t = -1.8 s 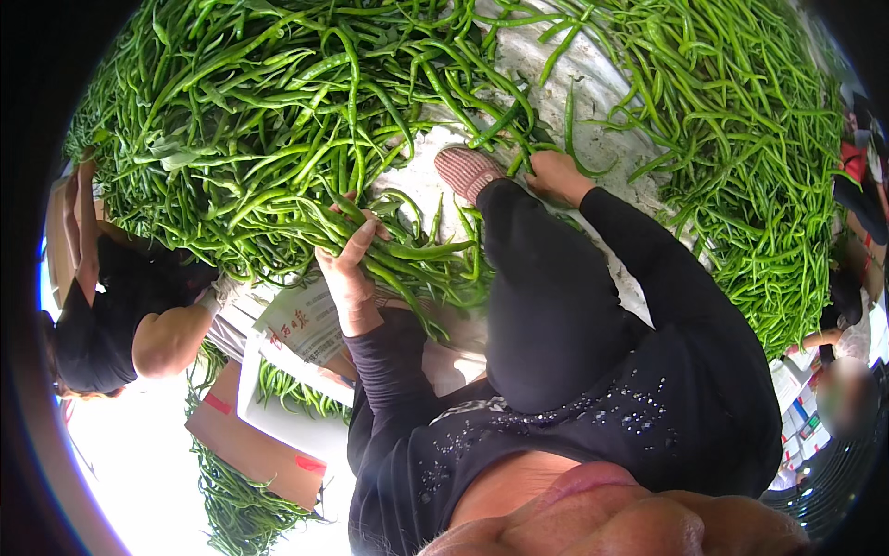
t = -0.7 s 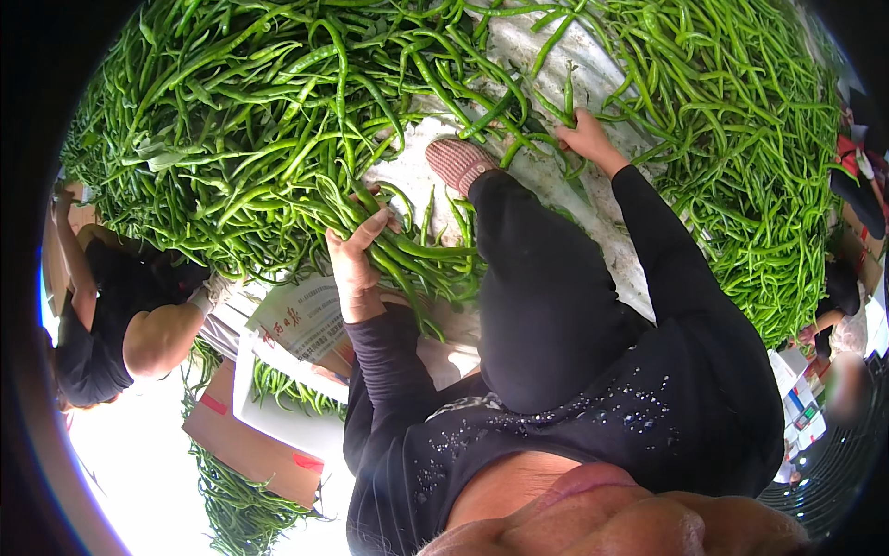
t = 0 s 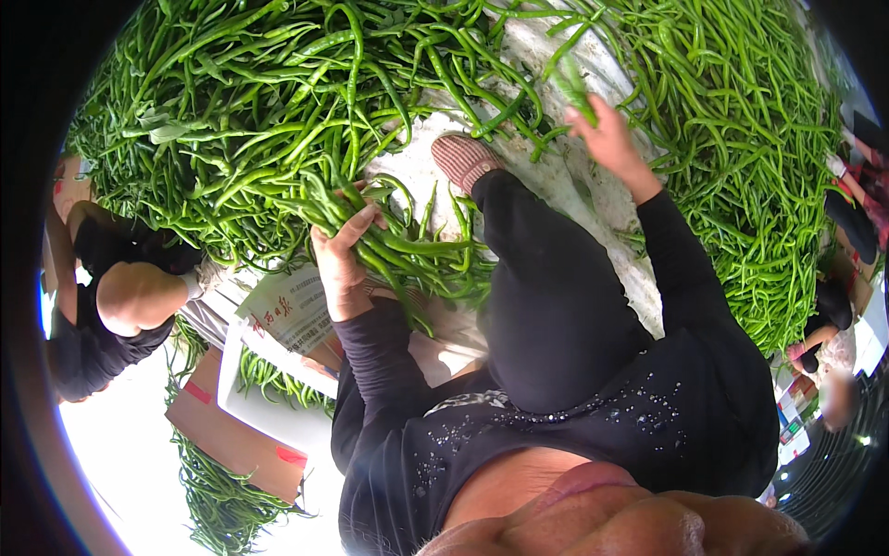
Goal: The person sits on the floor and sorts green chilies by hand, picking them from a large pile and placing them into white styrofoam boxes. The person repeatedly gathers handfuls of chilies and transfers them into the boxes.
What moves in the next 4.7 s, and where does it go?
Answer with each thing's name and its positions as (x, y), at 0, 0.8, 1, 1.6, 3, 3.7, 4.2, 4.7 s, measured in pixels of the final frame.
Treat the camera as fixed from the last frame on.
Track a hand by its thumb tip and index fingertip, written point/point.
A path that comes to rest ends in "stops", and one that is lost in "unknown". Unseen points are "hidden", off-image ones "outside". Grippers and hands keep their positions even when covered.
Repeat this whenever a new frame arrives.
large bunch of green chilies: (364, 234) (350, 251) (351, 250) (362, 238) (383, 336) (453, 382) (397, 409) (397, 393)
few long green chilies: hidden (460, 102) (475, 105) (516, 100) (746, 360) hidden hidden (712, 385)
clear plastic bag of chilies: hidden hidden hidden hidden (628, 374) (628, 374) (628, 374) (643, 395)
left hand: (368, 211)/(361, 185) (375, 240)/(362, 208) (375, 240)/(364, 208) (386, 233)/(377, 203) (398, 306)/(386, 251) (497, 361)/(472, 286) (416, 388)/(387, 340) (404, 374)/(380, 316)
right hand: (568, 110)/(570, 104) (467, 114)/(459, 113) (487, 133)/(475, 130) (515, 119)/(534, 115) (734, 353)/(731, 347) (589, 360)/(584, 357) (617, 338)/(614, 339) (696, 378)/(694, 380)

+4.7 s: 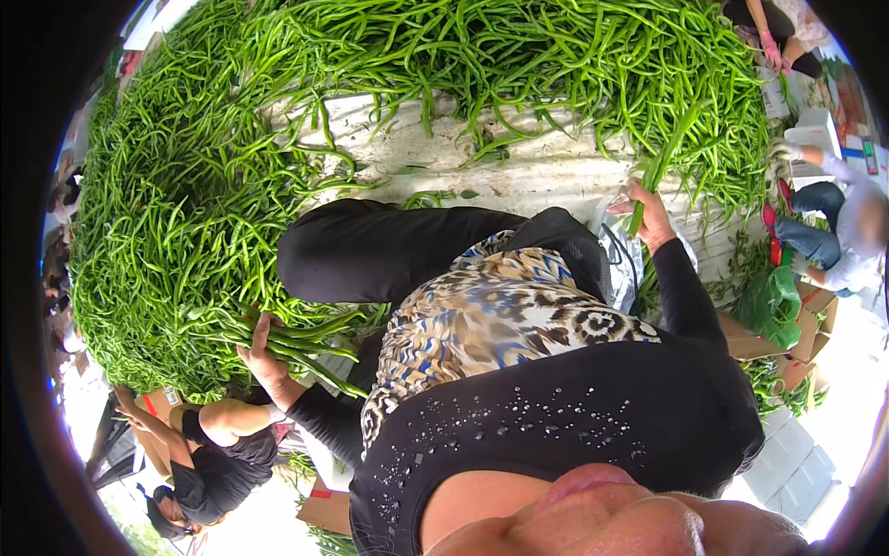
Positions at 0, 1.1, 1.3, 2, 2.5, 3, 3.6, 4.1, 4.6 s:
large bunch of green chilies: (289, 341) (284, 385) (285, 377) (282, 395) (281, 404) (262, 393) (290, 398) (307, 419) (391, 483)
few long green chilies: (656, 174) (293, 157) (266, 206) (477, 166) hidden hidden hidden hidden hidden
clear plastic bag of chilies: (621, 253) (409, 170) (393, 160) (442, 156) (447, 134) stops
left hand: (265, 317)/(256, 303) (264, 371)/(256, 358) (268, 358)/(256, 351) (261, 383)/(251, 370) (263, 394)/(251, 384) (229, 394)/(230, 383) (275, 426)/(271, 405) (309, 409)/(285, 408) (380, 476)/(382, 477)
right hand: (629, 185)/(631, 189) (293, 197)/(300, 190) (294, 245)/(302, 241) (504, 162)/(497, 143) (533, 181)/(517, 161) (252, 322)/(230, 308) (299, 411)/(301, 406) (329, 402)/(316, 402) (221, 384)/(221, 386)

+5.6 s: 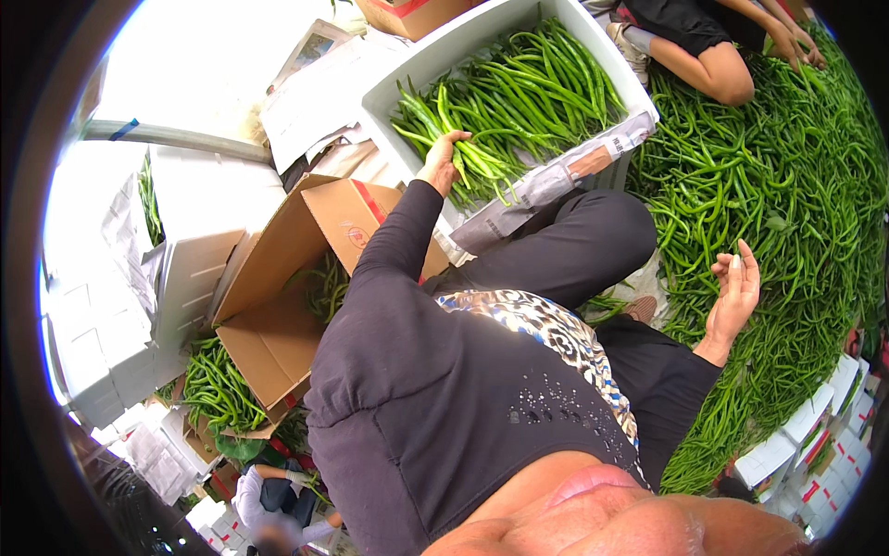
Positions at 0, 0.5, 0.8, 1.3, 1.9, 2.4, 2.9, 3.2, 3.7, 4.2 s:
left hand: (468, 133)/(468, 138) (454, 156)/(427, 135) (475, 178)/(460, 183) (479, 134)/(482, 127) (475, 145)/(476, 130) (450, 201)/(462, 190) (652, 223)/(653, 220) (638, 300)/(641, 297) (702, 312)/(700, 313) (673, 319)/(670, 321)
right hand: (737, 258)/(739, 241) (712, 257)/(715, 240) (694, 255)/(696, 238) (677, 261)/(679, 244) (688, 276)/(694, 259) (714, 348)/(720, 337) (640, 337)/(640, 342) (644, 342)/(645, 346) (658, 335)/(660, 337) (633, 340)/(635, 348)

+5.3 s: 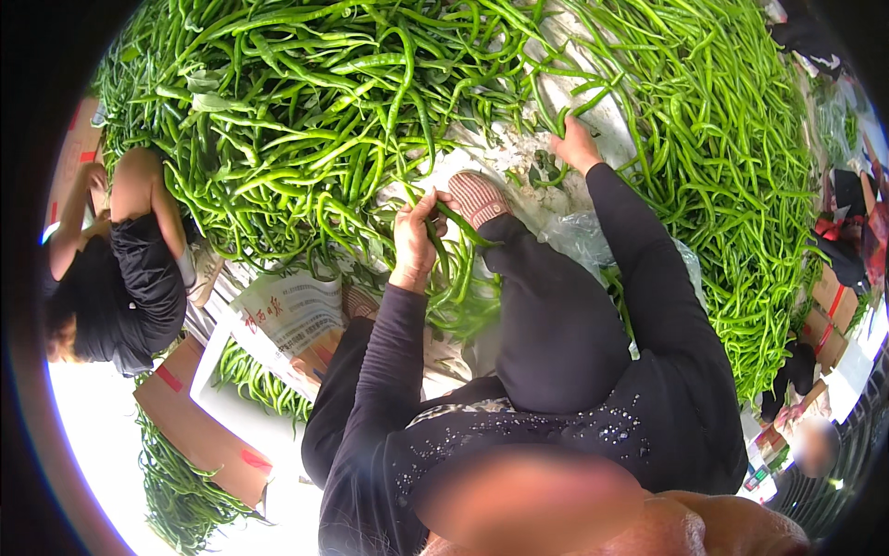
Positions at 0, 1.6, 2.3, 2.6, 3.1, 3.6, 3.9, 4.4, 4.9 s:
small bunch of green chilies: (444, 225) (418, 232) (298, 263) (341, 243) (354, 238) (369, 227) (376, 218) (441, 185) (443, 147)
curled green chilies: hidden hidden hidden hidden (525, 88) (472, 195) (455, 239) hidden hidden
left hand: (429, 192)/(444, 199) (397, 203)/(416, 207) (252, 237)/(283, 235) (307, 212)/(334, 214) (331, 206)/(357, 210) (370, 194)/(390, 216) (389, 197)/(389, 205) (456, 191)/(450, 193) (454, 133)/(444, 130)
right hand: (552, 135)/(564, 125) (522, 166)/(517, 153) (469, 168)/(473, 160) (499, 197)/(501, 186) (531, 101)/(541, 95) (488, 212)/(491, 208) (488, 268)/(474, 258) (479, 126)/(495, 123) (465, 118)/(474, 117)

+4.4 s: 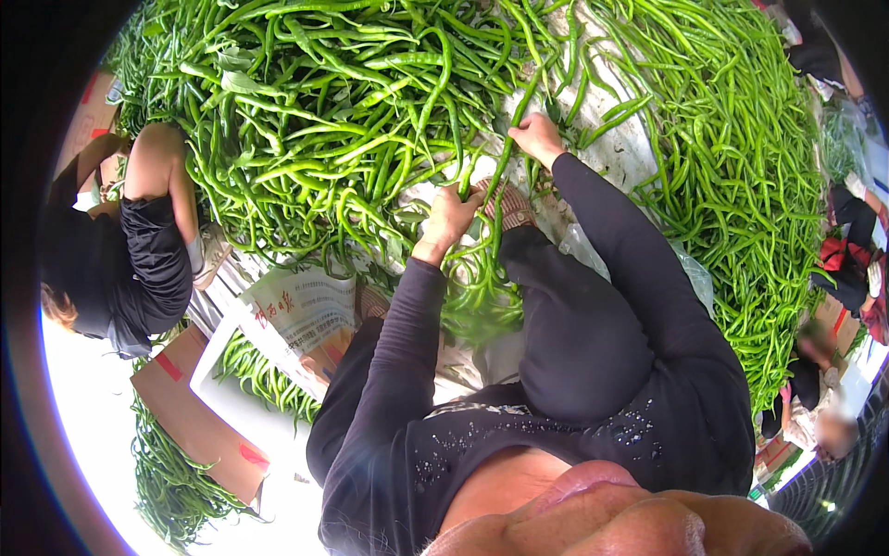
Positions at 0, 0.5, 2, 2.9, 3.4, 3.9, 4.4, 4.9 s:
small bunch of green chilies: (469, 188) (475, 150) (435, 180) (458, 203) (479, 212) (444, 347) (279, 505) (284, 462)
pair of long green chilies: hidden hidden (573, 21) (662, 208) (604, 151) (277, 520) outside hidden
left hand: (484, 195)/(477, 197) (488, 137)/(477, 133) (470, 165)/(467, 169) (492, 203)/(488, 201) (502, 220)/(497, 211) (415, 305)/(401, 287) (241, 521)/(243, 508) (277, 452)/(273, 457)
right hand: (509, 133)/(523, 132) (497, 124)/(505, 124) (567, 61)/(559, 60) (654, 262)/(648, 252) (610, 223)/(597, 217) (361, 498)/(347, 492) outside (332, 361)/(314, 335)

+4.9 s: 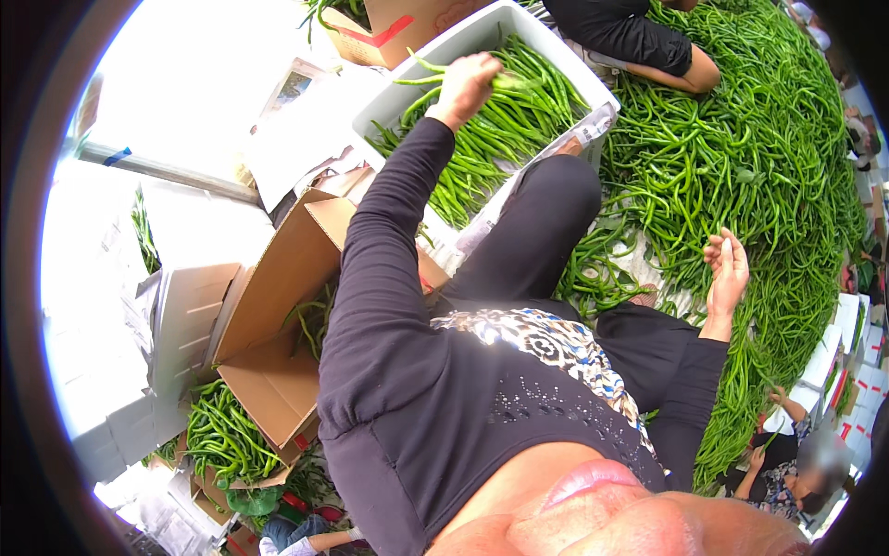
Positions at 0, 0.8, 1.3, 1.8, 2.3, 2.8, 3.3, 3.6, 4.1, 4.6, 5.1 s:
small heap of green chilies: hidden hidden hidden (585, 283) (585, 283) (585, 283) (585, 283) (585, 283) (573, 297) (577, 287) (583, 278)
left hand: (493, 79)/(496, 74) (476, 169)/(493, 146) (484, 176)/(487, 170) (471, 172)/(469, 164) (619, 175)/(613, 172) (583, 256)/(582, 237) (634, 231)/(635, 237) (596, 243)/(591, 236) (577, 273)/(581, 255) (579, 287)/(567, 264) (588, 285)/(579, 260)
right hand: (729, 240)/(724, 228) (681, 236)/(676, 228) (672, 254)/(670, 244) (690, 278)/(688, 268) (646, 278)/(645, 272) (609, 292)/(609, 280) (656, 296)/(655, 284) (681, 302)/(678, 292) (545, 337)/(546, 345) (587, 297)/(571, 295) (590, 282)/(580, 289)

